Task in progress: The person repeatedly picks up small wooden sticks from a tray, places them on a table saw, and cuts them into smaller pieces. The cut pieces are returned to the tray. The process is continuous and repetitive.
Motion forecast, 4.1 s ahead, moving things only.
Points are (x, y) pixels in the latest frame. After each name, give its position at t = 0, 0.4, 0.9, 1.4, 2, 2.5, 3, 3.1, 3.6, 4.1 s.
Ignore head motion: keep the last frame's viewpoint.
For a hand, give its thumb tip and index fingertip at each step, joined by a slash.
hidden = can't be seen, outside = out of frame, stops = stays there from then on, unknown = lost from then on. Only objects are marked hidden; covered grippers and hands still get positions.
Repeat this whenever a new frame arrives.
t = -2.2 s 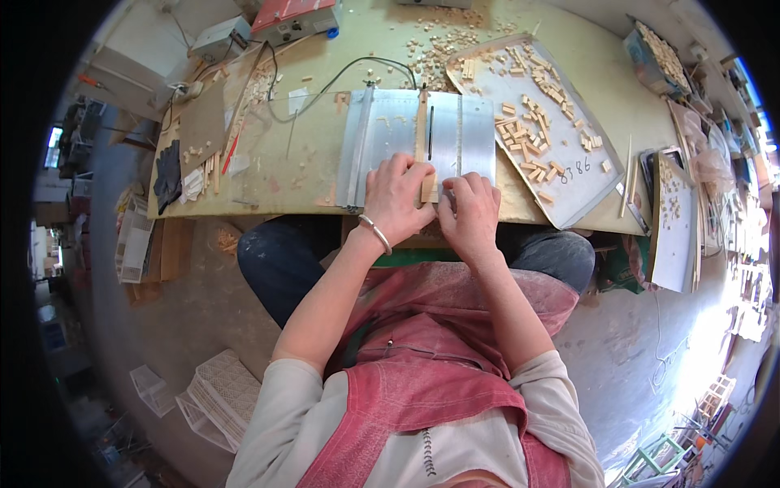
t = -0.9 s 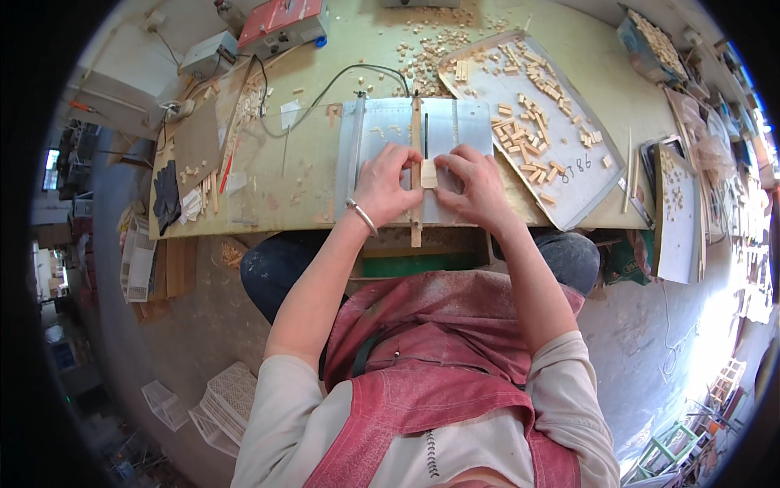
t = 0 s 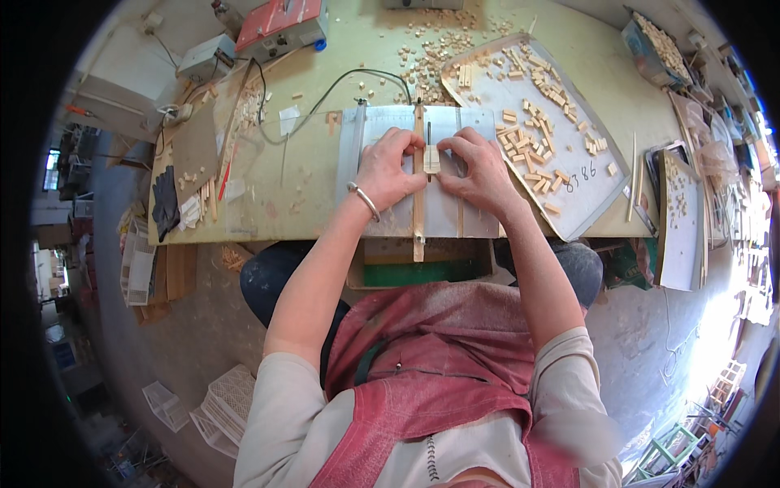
first bunch of short wooden sticks: (431, 160) (431, 171) (427, 198) (427, 191) (428, 176) (426, 165) (426, 157) (427, 153) (428, 215) hidden
left hand: (421, 174)/(419, 147) (420, 191)/(416, 163) (419, 211)/(414, 183) (422, 205)/(418, 176) (421, 190)/(416, 166) (420, 181)/(416, 154) (420, 171)/(415, 144) (421, 170)/(416, 144) (425, 227)/(427, 203) (432, 271)/(443, 255)
right hand: (446, 176)/(442, 150) (445, 186)/(443, 160) (439, 214)/(438, 187) (452, 208)/(459, 181) (593, 204)/(599, 193) (606, 204)/(607, 195) (605, 202)/(605, 193) (603, 200)/(604, 193) stops

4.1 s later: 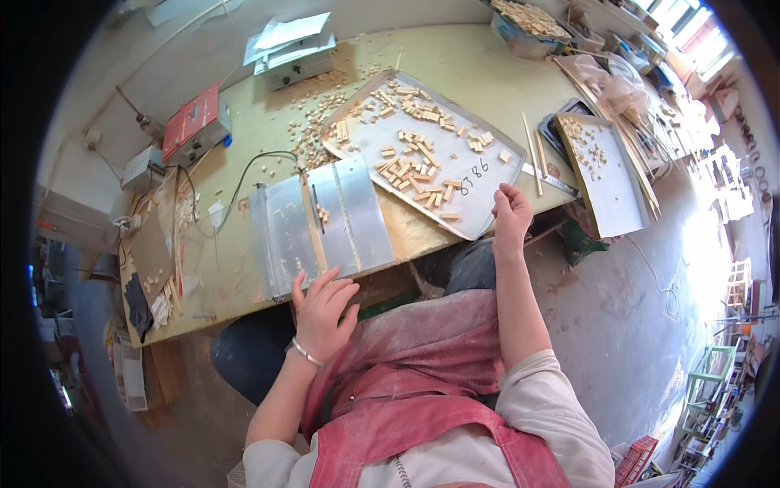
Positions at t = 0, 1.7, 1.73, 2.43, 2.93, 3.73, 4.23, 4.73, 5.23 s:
second bunch of short wooden sticks: (480, 142) (480, 142) (480, 142) (478, 141) (470, 142) (332, 263) stops
left hand: (351, 308)/(353, 291) (340, 321)/(344, 307) (340, 321)/(343, 308) (341, 321)/(343, 309) (332, 318)/(335, 306) (342, 275)/(329, 239) stops
right hand: (497, 190)/(498, 186) (489, 159)/(492, 152) (490, 160)/(491, 153) (477, 153)/(488, 150) (462, 153)/(478, 144) (362, 266)/(355, 242) (353, 269)/(355, 267) (359, 266)/(355, 257) (356, 265)/(347, 245)

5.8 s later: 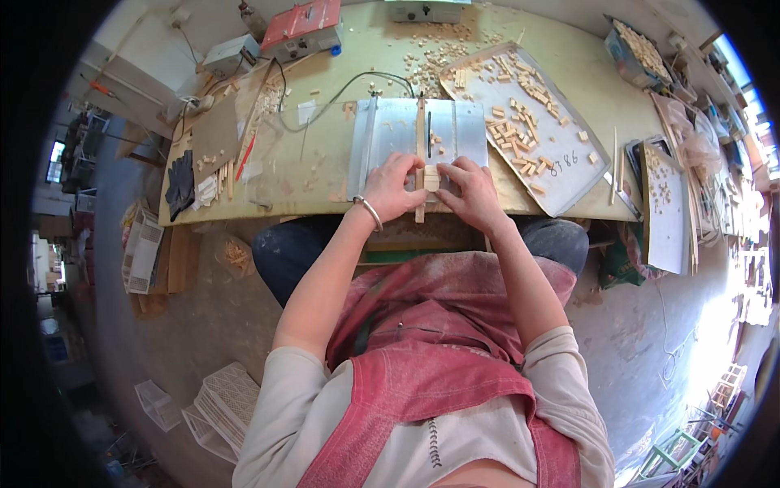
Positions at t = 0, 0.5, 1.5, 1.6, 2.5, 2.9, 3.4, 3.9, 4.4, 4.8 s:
second bunch of short wooden sticks: (431, 178) (431, 165) (432, 141) (431, 141) (429, 174) (429, 165) (427, 155) (429, 143) (428, 141) (426, 167)
left hand: (422, 192)/(420, 165) (422, 180)/(420, 154) (423, 155)/(420, 132) (423, 154)/(420, 131) (422, 191)/(419, 164) (422, 181)/(418, 158) (421, 170)/(418, 148) (420, 157)/(418, 135) (420, 153)/(418, 130) (421, 180)/(418, 158)
right hand: (441, 194)/(439, 170) (440, 179)/(438, 156) (442, 154)/(439, 133) (442, 152)/(438, 131) (435, 190)/(435, 165) (493, 170)/(498, 149) (573, 182)/(581, 172) (574, 184)/(581, 175) (447, 146)/(446, 137) (475, 151)/(469, 146)

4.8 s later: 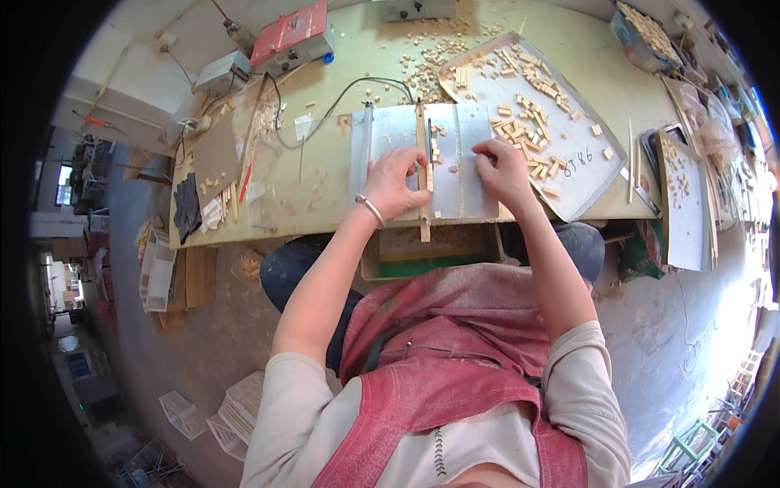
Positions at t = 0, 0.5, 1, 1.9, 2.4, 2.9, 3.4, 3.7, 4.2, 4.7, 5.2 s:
third bunch of short wooden sticks: hidden hidden hidden hidden hidden (596, 131) (596, 131) (596, 134) (579, 161) (555, 166) (542, 147)
long thin wooden stick: (630, 161) (630, 161) (629, 158) (503, 162) (578, 86) (632, 171) (630, 161) stops
left hand: (426, 192)/(421, 168) (434, 236)/(438, 217) (391, 270)/(391, 250) (372, 278)/(370, 262) (369, 277)/(368, 263) (282, 265)/(263, 249) stops
right hand: (482, 157)/(475, 151) (579, 193)/(575, 185) (620, 197)/(627, 198) (570, 170)/(571, 169) (607, 145)/(606, 146) (628, 212)/(631, 212) (601, 158)/(610, 150) (596, 142)/(602, 138) (581, 171)/(585, 164) (552, 170)/(552, 166) (543, 152)/(542, 149)

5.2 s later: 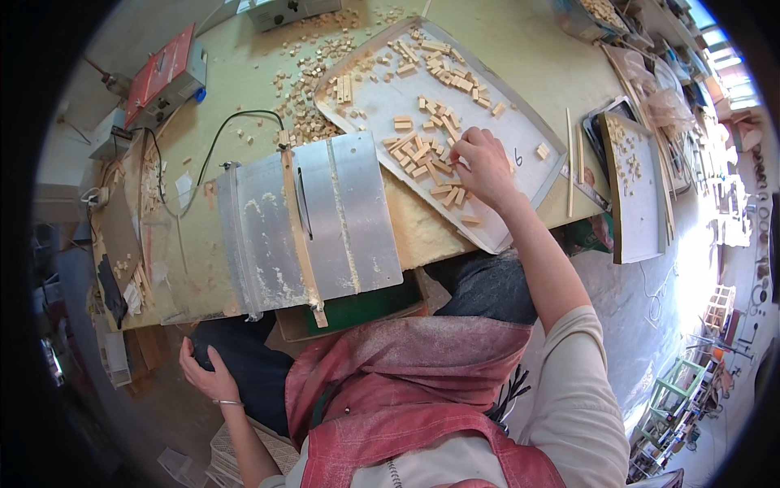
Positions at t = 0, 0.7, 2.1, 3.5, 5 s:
third bunch of short wooden sticks: (457, 160) (451, 157) (391, 265) (327, 261) (316, 207)
left hand: (206, 349)/(185, 338) (207, 347)/(185, 336) (217, 339)/(193, 328) (338, 276)/(322, 240) (316, 225)/(303, 196)
right hand: (460, 164)/(458, 160) (456, 162)/(453, 155) (398, 276)/(391, 240) (344, 271)/(336, 244) (331, 220)/(326, 193)

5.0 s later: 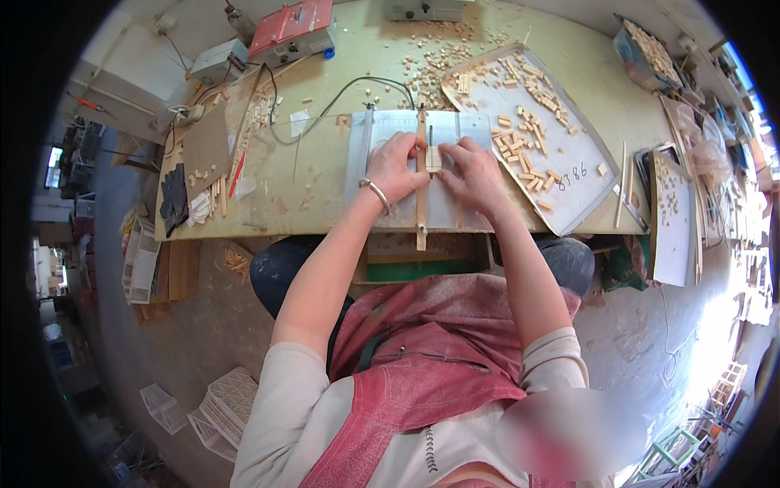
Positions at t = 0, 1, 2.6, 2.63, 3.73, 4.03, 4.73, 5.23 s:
third bunch of short wooden sticks: (433, 160) (430, 194) (429, 156) (429, 155) hidden hidden hidden hidden
long thin wooden stick: (622, 184) (622, 184) (622, 184) (622, 184) (622, 184) (622, 184) (630, 179) (493, 187)
left hand: (426, 175)/(421, 151) (425, 209)/(420, 182) (422, 173)/(418, 149) (422, 172)/(418, 148) (432, 256)/(439, 247) (437, 275)/(448, 268) (297, 281)/(289, 266) (297, 279)/(290, 265)
right hand: (442, 174)/(442, 153) (438, 210)/(438, 186) (588, 205)/(605, 195) (588, 205)/(604, 195) (588, 204)/(601, 195) (601, 211)/(610, 204) (621, 209)/(623, 209) (556, 203)/(556, 202)

